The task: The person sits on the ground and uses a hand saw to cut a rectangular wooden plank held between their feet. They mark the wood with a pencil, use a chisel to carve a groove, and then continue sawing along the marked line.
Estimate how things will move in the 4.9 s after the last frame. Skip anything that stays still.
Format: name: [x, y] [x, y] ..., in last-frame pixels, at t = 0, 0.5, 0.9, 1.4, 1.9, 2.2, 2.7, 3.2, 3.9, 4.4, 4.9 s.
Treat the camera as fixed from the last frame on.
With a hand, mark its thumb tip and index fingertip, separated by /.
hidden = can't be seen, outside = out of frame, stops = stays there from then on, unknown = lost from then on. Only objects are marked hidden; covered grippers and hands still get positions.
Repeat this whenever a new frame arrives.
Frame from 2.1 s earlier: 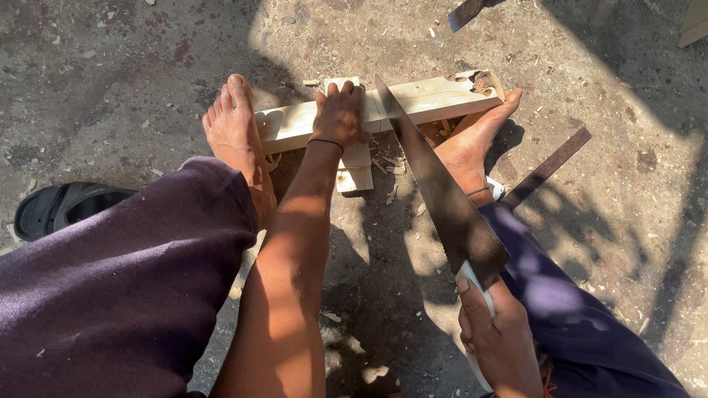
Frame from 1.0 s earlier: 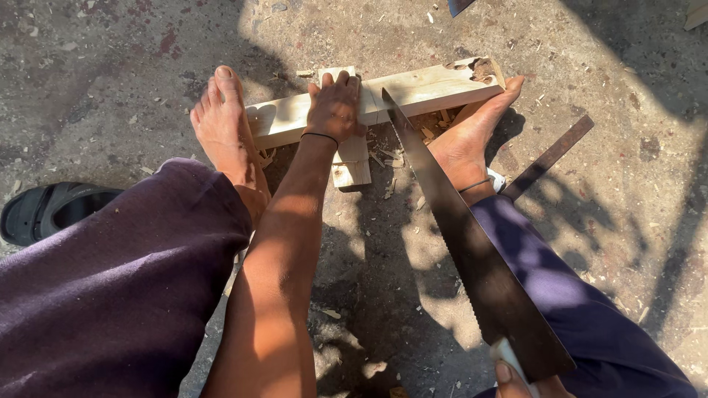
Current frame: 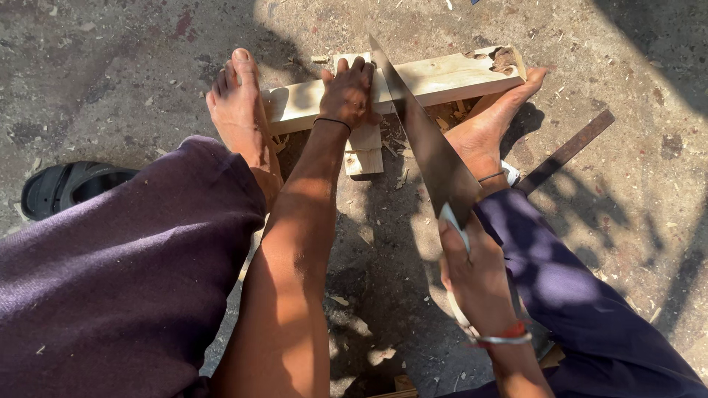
hand saw with white handle: [437, 166] [484, 231] [448, 179] [453, 214] [463, 205] [443, 169] [446, 188] [418, 178] [501, 292] [465, 203] [465, 210]
right hand: [442, 223]/[437, 228] [497, 311]/[490, 296] [453, 244]/[446, 257] [466, 295]/[466, 275] [471, 276]/[466, 285] [450, 235]/[446, 243] [455, 260]/[460, 246] [421, 265]/[421, 278] [510, 335]/[504, 291] [485, 270]/[466, 288] [486, 273]/[465, 291]

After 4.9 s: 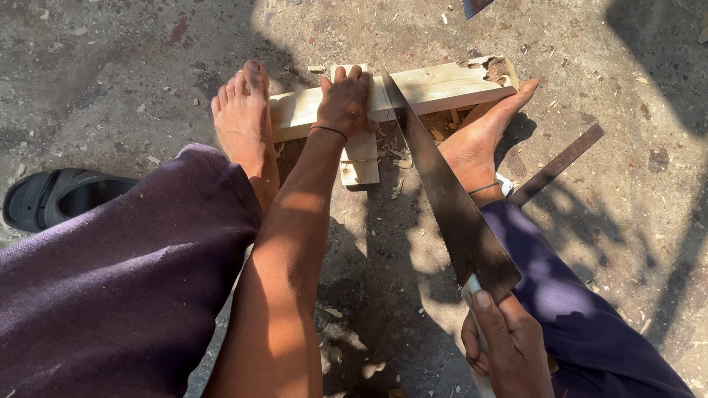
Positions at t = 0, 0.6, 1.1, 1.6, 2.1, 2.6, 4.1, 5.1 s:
hand saw with white handle: [460, 221] [412, 126] [498, 256] [441, 191] [432, 183] [462, 219] [442, 202] [460, 217]
right hand: [482, 286]/[461, 304] [419, 173]/[409, 178] [516, 343]/[501, 336] [462, 263]/[453, 283] [445, 250]/[433, 253] [477, 290]/[463, 298] [455, 266]/[442, 280] [478, 298]/[465, 296]

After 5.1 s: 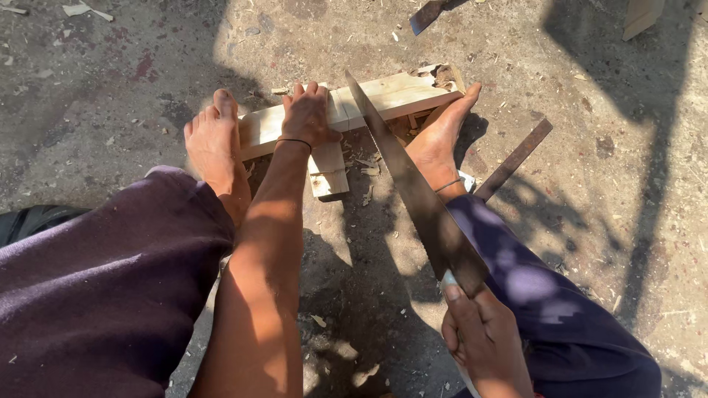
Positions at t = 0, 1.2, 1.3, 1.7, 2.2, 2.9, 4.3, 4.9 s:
hand saw with white handle: [428, 216] [382, 184] [377, 180] [381, 154] [385, 190] [391, 184] [423, 187] [405, 193]
left hand: [340, 142]/[323, 99] [345, 146]/[330, 104] [345, 145]/[330, 103] [342, 147]/[330, 103] [348, 149]/[331, 104] [346, 150]/[332, 109] [343, 144]/[321, 114] [346, 154]/[327, 124]
right hand: [452, 290]/[441, 290] [399, 257]/[400, 273] [390, 253]/[393, 273] [397, 206]/[391, 213] [402, 273]/[400, 252] [400, 236]/[403, 211] [457, 263]/[443, 260] [423, 262]/[421, 242]

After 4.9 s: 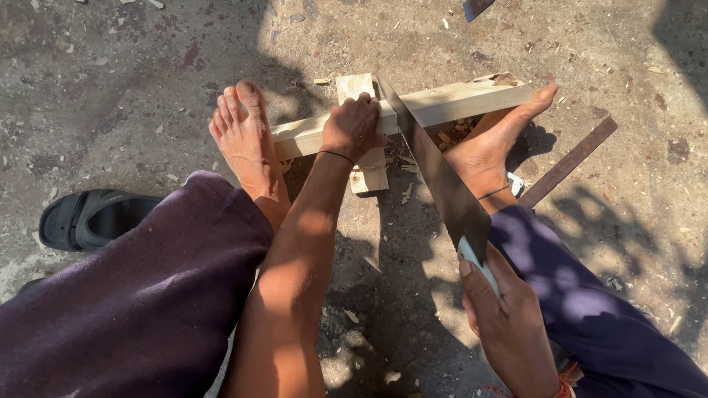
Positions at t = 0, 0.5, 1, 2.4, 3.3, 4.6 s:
hand saw with white handle: [448, 193] [439, 188] [427, 142] [580, 143] [639, 185] [574, 196]
pale wooden plank: [385, 116] [384, 111] [382, 109] [383, 115] [450, 72] [386, 92]
left hand: [384, 146]/[366, 114] [378, 136]/[363, 113] [381, 134]/[363, 102] [381, 147]/[366, 100] [420, 120]/[394, 100] [391, 101]/[372, 143]
right hand: [464, 268]/[462, 245] [465, 281]/[460, 260] [437, 207]/[436, 201] [533, 252]/[507, 303] [589, 294]/[558, 315] [552, 290]/[536, 307]

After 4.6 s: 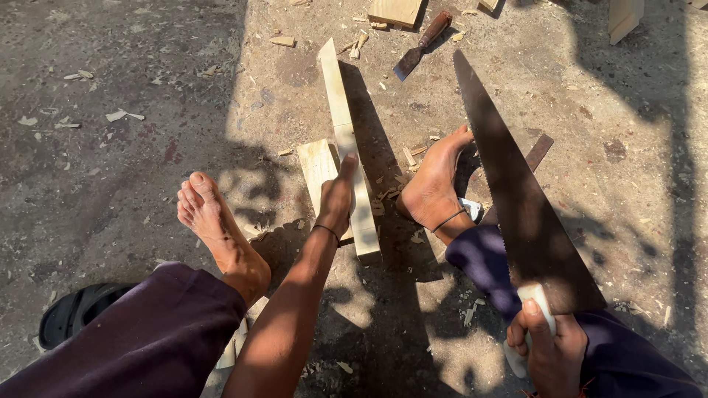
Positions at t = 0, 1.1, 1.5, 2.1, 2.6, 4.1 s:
hand saw with white handle: [525, 210] [523, 208] [530, 211] [509, 210] [541, 204] [427, 223]
pale wooden plank: [347, 149] [330, 124] [336, 185] [355, 149] [367, 101] [322, 242]
wood offcut with ragged end: hidden [331, 52] [323, 92] stops
left hand: [351, 157]/[345, 195] [344, 145]/[316, 122] [358, 166]/[331, 150] [359, 176]/[349, 117] [329, 148]/[355, 65] [294, 197]/[333, 206]
right hand: [530, 302]/[521, 323] [526, 302]/[516, 330] [531, 300]/[524, 319] [517, 295]/[508, 307] [549, 312]/[532, 324] [434, 291]/[436, 309]

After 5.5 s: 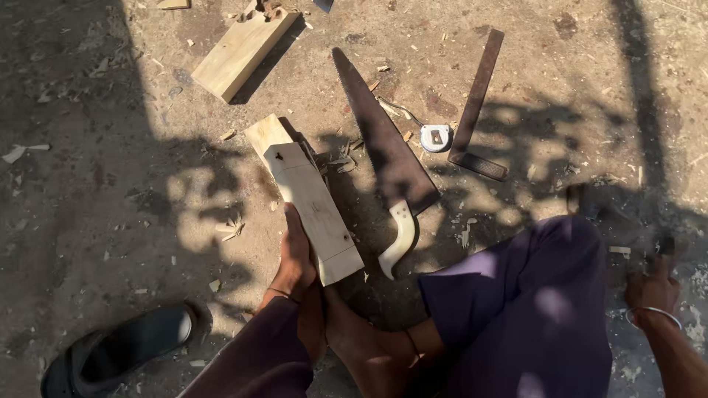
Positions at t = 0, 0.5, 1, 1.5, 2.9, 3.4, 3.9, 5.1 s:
pale wooden plank: [313, 212] [311, 214] [316, 204] [330, 202] [304, 204] [310, 198] [321, 205] [324, 210]
wooden marking gauge: [665, 256] [639, 192] [409, 221] [385, 278] [339, 297] stops
green pencil: hidden hidden hidden hidden hidden hidden [444, 104] [434, 216]
left hand: [286, 209]/[319, 209] [279, 211]/[320, 201] [312, 213]/[307, 195] [351, 228]/[306, 193] [284, 215]/[323, 231] [291, 213]/[328, 222] [310, 215]/[328, 220] [300, 216]/[316, 212]
right hand: [631, 264]/[658, 245] [640, 215]/[640, 208] [445, 224]/[424, 202] [390, 255]/[376, 236] unknown

